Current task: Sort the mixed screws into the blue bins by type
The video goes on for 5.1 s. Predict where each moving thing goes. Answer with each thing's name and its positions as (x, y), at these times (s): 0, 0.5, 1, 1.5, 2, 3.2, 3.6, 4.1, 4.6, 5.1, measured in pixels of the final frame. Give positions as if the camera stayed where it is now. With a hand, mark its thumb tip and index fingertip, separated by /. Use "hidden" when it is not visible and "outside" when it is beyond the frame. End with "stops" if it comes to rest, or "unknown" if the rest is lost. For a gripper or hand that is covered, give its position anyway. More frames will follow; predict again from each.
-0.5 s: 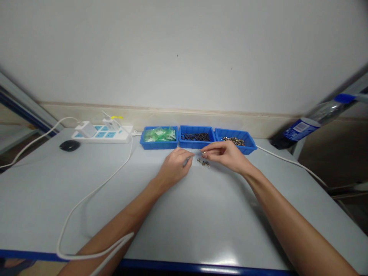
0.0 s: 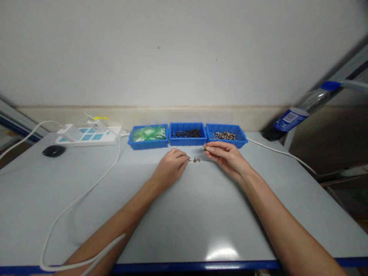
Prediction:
silver screw: (195, 160) (195, 160) hidden hidden hidden (191, 157) (186, 156) (187, 152) stops
left hand: (187, 161)/(192, 160) (188, 159)/(191, 157) (191, 159)/(187, 151) (195, 159)/(190, 154) (193, 159)/(192, 158) (186, 162)/(193, 159) (182, 158)/(189, 158) (186, 156)/(189, 153) (190, 153)/(185, 148) (190, 151)/(184, 148)
right hand: (208, 149)/(208, 145) (220, 137)/(221, 131) (196, 161)/(194, 155) (199, 159)/(197, 156) (199, 158)/(198, 155) (215, 141)/(213, 138) (215, 141)/(211, 140) (209, 144)/(206, 145) (208, 146)/(205, 144) (215, 142)/(212, 140)

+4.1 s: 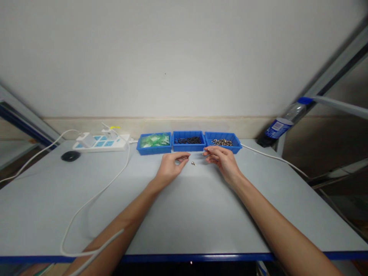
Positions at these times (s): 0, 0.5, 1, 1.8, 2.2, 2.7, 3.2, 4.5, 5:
silver screw: (189, 156) (189, 153) (190, 155) (193, 161) (194, 160) (195, 161) hidden hidden hidden
left hand: (188, 159)/(191, 157) (192, 157)/(187, 152) (191, 154)/(186, 152) (193, 161)/(187, 153) (194, 163)/(189, 152) (195, 161)/(191, 155) (190, 169)/(198, 170) (194, 159)/(191, 153) (195, 159)/(192, 156)
right hand: (208, 149)/(205, 150) (207, 150)/(204, 149) (213, 147)/(210, 145) (195, 165)/(195, 160) (196, 163)/(195, 159) (197, 163)/(197, 160) (217, 146)/(215, 140) (196, 163)/(195, 159) (196, 164)/(196, 160)

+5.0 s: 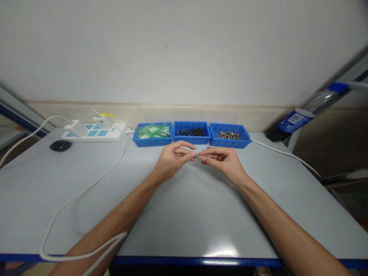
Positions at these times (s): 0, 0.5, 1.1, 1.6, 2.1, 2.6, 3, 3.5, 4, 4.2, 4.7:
silver screw: (209, 147) (209, 147) (209, 147) (211, 146) (205, 153) (188, 157) (192, 156) (194, 157) (196, 156) (206, 145) hidden
left hand: (199, 154)/(195, 150) (201, 156)/(196, 151) (199, 164)/(204, 160) (208, 155)/(213, 150) (201, 154)/(202, 156) (187, 158)/(188, 157) (193, 159)/(189, 153) (195, 157)/(189, 153) (198, 157)/(193, 155) (195, 155)/(194, 155) (184, 150)/(191, 142)
right hand: (200, 160)/(200, 155) (202, 159)/(200, 156) (232, 135)/(229, 130) (231, 135)/(227, 135) (225, 137)/(221, 137) (204, 153)/(200, 153) (196, 161)/(193, 154) (198, 161)/(197, 156) (201, 160)/(199, 157) (215, 145)/(210, 145) (222, 144)/(221, 136)

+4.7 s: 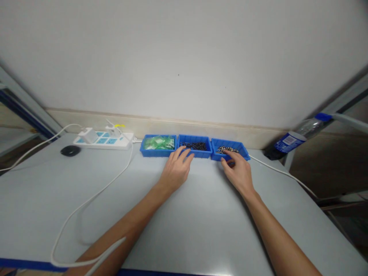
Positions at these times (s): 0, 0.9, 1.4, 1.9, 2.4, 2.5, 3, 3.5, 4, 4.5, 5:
blue plastic bin: (195, 146) (195, 146) (195, 146) (192, 148) (194, 153) (194, 154) (195, 151) (195, 153) (195, 159) (200, 146) (193, 143)
pile of black screws: (195, 146) (195, 146) (195, 146) (195, 149) (195, 153) (196, 156) (200, 162) (203, 168) (198, 174) stops
left hand: (188, 163)/(195, 155) (188, 166)/(192, 165) (185, 172)/(189, 172) (183, 160)/(191, 155) (187, 163)/(188, 165) (187, 166)/(189, 167) (201, 172)/(196, 166) (204, 173)/(196, 170) (203, 178)/(199, 177) (179, 165)/(180, 166) (185, 170)/(188, 167)
right hand: (223, 159)/(222, 151) (215, 163)/(211, 162) (201, 175)/(204, 181) (201, 175)/(200, 177) (208, 160)/(212, 152) (209, 161)/(214, 150) (209, 163)/(214, 163) (208, 165)/(214, 164) (212, 169)/(216, 171) (212, 160)/(222, 164) (206, 140)/(209, 138)

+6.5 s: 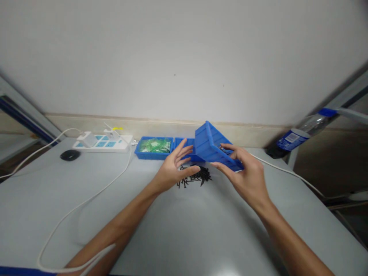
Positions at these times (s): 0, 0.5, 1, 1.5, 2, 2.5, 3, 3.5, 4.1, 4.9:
blue plastic bin: (215, 147) (172, 159) (188, 158) (197, 153) (191, 138) (230, 156) (227, 150) stops
blue plastic bin: (155, 148) (155, 148) (155, 148) (155, 148) (155, 148) (155, 148) (155, 148) (148, 149) (133, 150) (186, 154)
pile of silver screws: (223, 150) (179, 162) (195, 179) (193, 181) (191, 189) stops
bunch of green plastic packets: (155, 146) (155, 146) (155, 146) (155, 146) (155, 146) (155, 146) (155, 146) (149, 146) (144, 146) (178, 169)
left hand: (200, 167)/(189, 138) (179, 171)/(164, 140) (195, 174)/(180, 136) (207, 165)/(193, 130) (209, 152)/(171, 113) (206, 166)/(203, 154) (197, 168)/(198, 158) (152, 166)/(150, 177) (154, 159)/(160, 147) (192, 173)/(176, 138)
right hand: (212, 163)/(230, 167) (185, 193)/(198, 172) (183, 191)/(194, 162) (183, 191)/(193, 161) (206, 166)/(208, 148) (234, 167)/(233, 162) (224, 160)/(225, 156) (161, 158)/(161, 155) (157, 159)/(159, 157) (188, 181)/(186, 156)

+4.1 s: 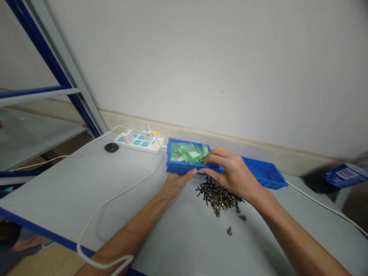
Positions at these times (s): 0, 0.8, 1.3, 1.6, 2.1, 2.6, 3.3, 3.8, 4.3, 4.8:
blue plastic bin: (263, 173) (263, 173) (263, 173) (263, 173) (263, 173) (263, 173) (263, 173) (267, 172) (268, 173) (279, 175)
blue plastic bin: (188, 157) (249, 174) (251, 179) (240, 173) (193, 153) (175, 143) (190, 151) (192, 152) (191, 154) (196, 154)
bunch of green plastic packets: (189, 153) (214, 183) (226, 196) (217, 187) stops
left hand: (198, 168)/(198, 156) (234, 190)/(218, 151) (233, 191)/(226, 156) (227, 182)/(218, 155) (189, 152)/(183, 140) (177, 146)/(154, 133) (198, 173)/(196, 175) (204, 165)/(207, 155) (211, 161)/(210, 155) (216, 167)/(207, 175)
right hand: (201, 169)/(202, 167) (235, 199)/(230, 172) (244, 196)/(246, 174) (251, 196)/(254, 178) (217, 186)/(216, 169) (186, 163)/(187, 150) (197, 162)/(198, 159) (238, 160)/(241, 155) (240, 166)/(244, 160) (248, 181)/(261, 198)

